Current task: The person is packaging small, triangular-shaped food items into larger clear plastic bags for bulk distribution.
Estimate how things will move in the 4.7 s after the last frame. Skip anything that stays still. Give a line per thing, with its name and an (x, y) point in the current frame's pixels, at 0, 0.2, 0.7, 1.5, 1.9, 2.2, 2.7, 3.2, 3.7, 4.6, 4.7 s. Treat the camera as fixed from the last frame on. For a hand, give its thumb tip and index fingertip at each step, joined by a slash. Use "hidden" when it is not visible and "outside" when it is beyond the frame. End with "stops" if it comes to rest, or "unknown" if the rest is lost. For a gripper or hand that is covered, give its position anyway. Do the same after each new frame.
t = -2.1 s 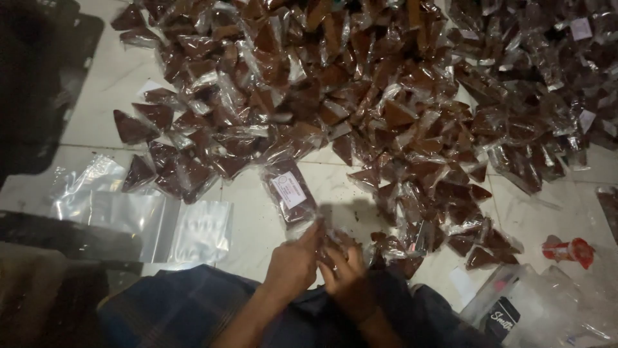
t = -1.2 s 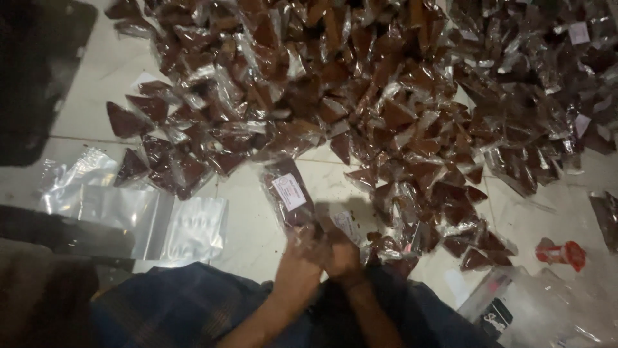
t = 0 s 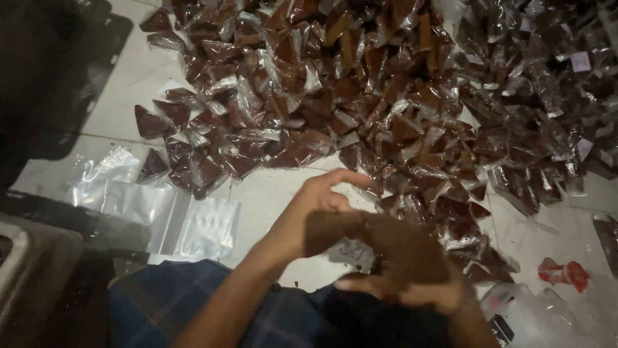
filled clear bag with white label: (352, 237) (320, 260) (333, 269) (334, 244) (335, 244) (334, 246) (332, 245) (337, 238) (340, 242) (355, 248) (355, 252)
left hand: (366, 221)/(373, 186) (356, 209)/(346, 155) (341, 255)/(341, 256) (338, 245)/(330, 247) (318, 242)/(332, 240) (323, 243)/(334, 242) (341, 260)/(344, 246) (350, 243)/(341, 211) (344, 233)/(346, 232) (355, 240)/(359, 246) (359, 244)/(364, 242)
right hand: (336, 285)/(330, 238) (352, 261)/(334, 264) (344, 309)/(329, 270) (377, 217)/(377, 215) (387, 263)/(393, 231) (350, 234)/(372, 257) (347, 259)/(359, 254) (345, 235)/(344, 221) (349, 233)/(358, 208) (409, 269)/(369, 241) (365, 250)/(365, 251)

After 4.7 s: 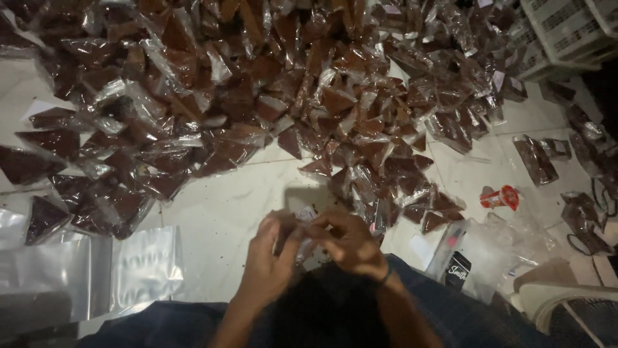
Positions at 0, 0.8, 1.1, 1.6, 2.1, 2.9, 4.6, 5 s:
filled clear bag with white label: (297, 244) (277, 242) (276, 243) (272, 234) (300, 247) hidden hidden hidden
small metal stapler: (377, 215) (385, 189) (325, 216) (368, 214) (374, 194) stops
clear plastic bag: hidden hidden hidden hidden hidden (189, 250) (248, 195) (236, 216)
left hand: (297, 236)/(303, 232) (298, 237)/(296, 231) (303, 236)/(302, 237) (271, 226)/(276, 228) (229, 209)/(228, 213) (219, 272)/(205, 233) (154, 171)/(110, 143) (122, 190)/(94, 168)
right hand: (308, 236)/(309, 237) (373, 185)/(380, 199) (324, 198)/(342, 191) (366, 177)/(366, 187) (314, 255)/(306, 235) (208, 263)/(209, 265) (292, 236)/(291, 237) (287, 237)/(286, 238)

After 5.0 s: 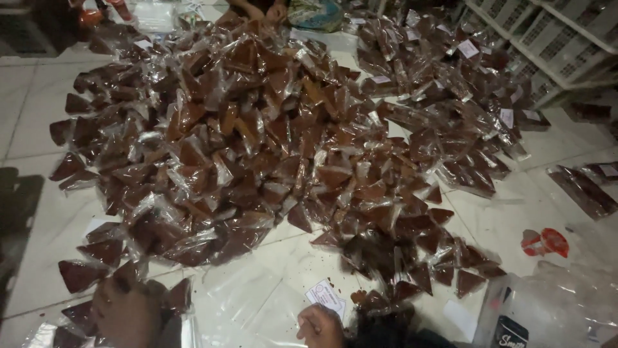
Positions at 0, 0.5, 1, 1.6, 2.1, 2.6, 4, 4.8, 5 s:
clear plastic bag: (253, 307) (255, 314) (243, 298) (231, 304) (237, 306) (236, 300) (214, 308) (207, 303) (208, 302)
wrapped brown triangular piece: hidden hidden hidden hidden hidden (249, 268) (249, 268) (254, 290) (257, 290)
left hand: (156, 293)/(134, 276) (180, 297)/(154, 302) (268, 327)/(267, 319) (270, 317)/(267, 323) (260, 322)/(263, 316) (260, 326)/(267, 314) (233, 324)/(222, 314) (217, 337)/(225, 321) (217, 334)/(226, 318)
right hand: (306, 325)/(304, 326) (300, 325)/(298, 325) (277, 314)/(282, 323) (258, 178)/(269, 151) (281, 213)/(279, 194) (282, 268)/(281, 254) (237, 278)/(234, 268) (267, 299)/(250, 286) (279, 305)/(260, 278)

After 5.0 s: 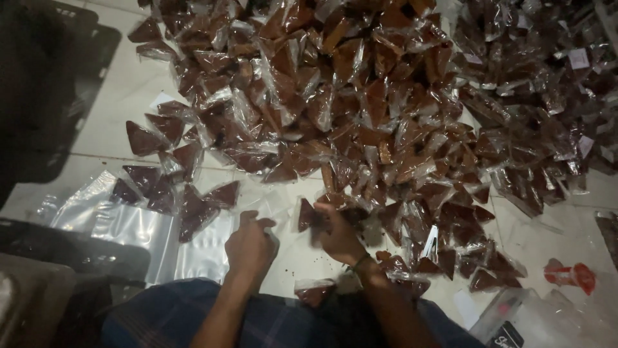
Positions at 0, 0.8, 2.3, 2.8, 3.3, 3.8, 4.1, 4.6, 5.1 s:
clear plastic bag: (263, 209) (271, 202) (273, 207) (281, 208) (286, 203) (281, 201) (288, 197) (285, 204) (286, 209)
wrapped brown triangular piece: (315, 292) (313, 293) (316, 242) (324, 233) (300, 218) (301, 221) (291, 221) (293, 225) (296, 222)
wrapped brown triangular piece: hidden hidden hidden (342, 184) (345, 182) (334, 181) (336, 175) (308, 229) (322, 253)
left hand: (264, 239)/(274, 229) (275, 237)/(283, 220) (287, 246)/(294, 223) (302, 242)/(313, 231) (305, 237)/(304, 227) (312, 233)/(311, 207) (276, 202)/(278, 189) (279, 211)/(288, 191) (292, 240)/(275, 205)
right hand: (324, 236)/(313, 206) (314, 306)/(328, 289) (319, 252)/(334, 222) (304, 239)/(317, 217) (337, 193)/(352, 190) (324, 190)/(323, 188) (325, 185)/(337, 171) (311, 241)/(301, 207) (332, 267)/(336, 242)

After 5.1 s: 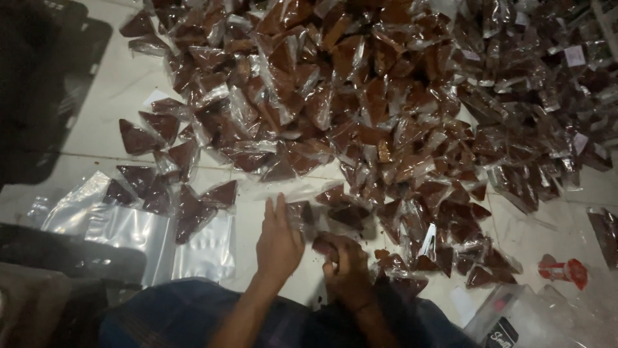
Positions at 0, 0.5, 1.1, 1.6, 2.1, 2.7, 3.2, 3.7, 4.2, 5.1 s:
clear plastic bag: (290, 203) (295, 202) (308, 213) (307, 211) (307, 206) (305, 206) (306, 214) (308, 214) (303, 207) (303, 211)
wrapped brown triangular piece: (325, 247) (317, 235) (315, 232) hidden hidden hidden hidden hidden hidden hidden
wrapped brown triangular piece: (331, 195) (331, 195) (331, 195) (331, 195) (337, 183) (300, 205) (302, 210) (294, 211) hidden hidden
wrapped brown triangular piece: hidden hidden hidden hidden hidden hidden (363, 172) (337, 209) hidden hidden
wrapped brown triangular piece: hidden hidden hidden hidden hidden hidden hidden hidden (348, 177) (322, 244)
left hand: (296, 235)/(278, 199) (298, 240)/(272, 208) (329, 258)/(315, 204) (330, 247)/(329, 225) (318, 219)/(316, 211) (294, 198)/(303, 191) (288, 195)/(308, 189) (287, 195)/(305, 205) (341, 247)/(326, 213) (320, 265)/(336, 234)
right hand: (335, 261)/(339, 236) (314, 250)/(321, 228) (312, 248)/(320, 212) (315, 227)/(320, 197) (347, 194)/(337, 182) (334, 165)/(331, 143) (358, 177)/(362, 162) (340, 216)/(350, 196) (341, 192)/(336, 178) (319, 251)/(325, 242)

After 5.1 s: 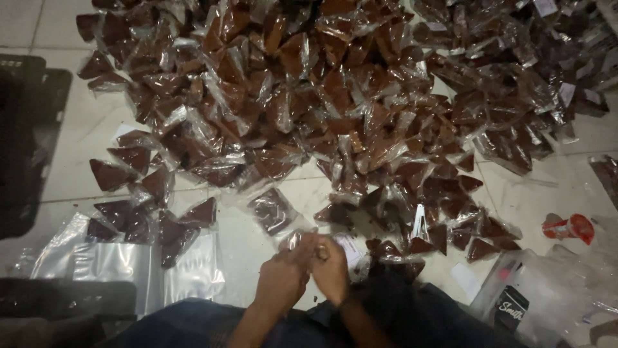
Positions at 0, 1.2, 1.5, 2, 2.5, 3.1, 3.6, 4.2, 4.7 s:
wrapped brown triangular piece: (303, 246) (293, 227) hidden hidden hidden hidden hidden hidden hidden
wrapped brown triangular piece: (330, 214) (330, 214) (332, 206) (288, 227) hidden hidden hidden hidden hidden
wrapped brown triangular piece: hidden hidden hidden (334, 169) (291, 220) (296, 234) (276, 249) (295, 242) (332, 273)
left hand: (303, 268)/(312, 235) (300, 264)/(292, 235) (309, 254)/(297, 230) (270, 220)/(286, 205) (275, 227)/(284, 215) (269, 227)/(290, 210) (263, 229)/(282, 229) (287, 260)/(278, 228) (297, 271)/(293, 248)
right hand: (304, 254)/(308, 244) (314, 243)/(296, 219) (329, 218)/(328, 206) (329, 174)/(344, 152) (290, 239)/(296, 218) (288, 248)/(293, 220) (285, 269)/(286, 252) (295, 261)/(303, 235) (338, 293)/(331, 271)

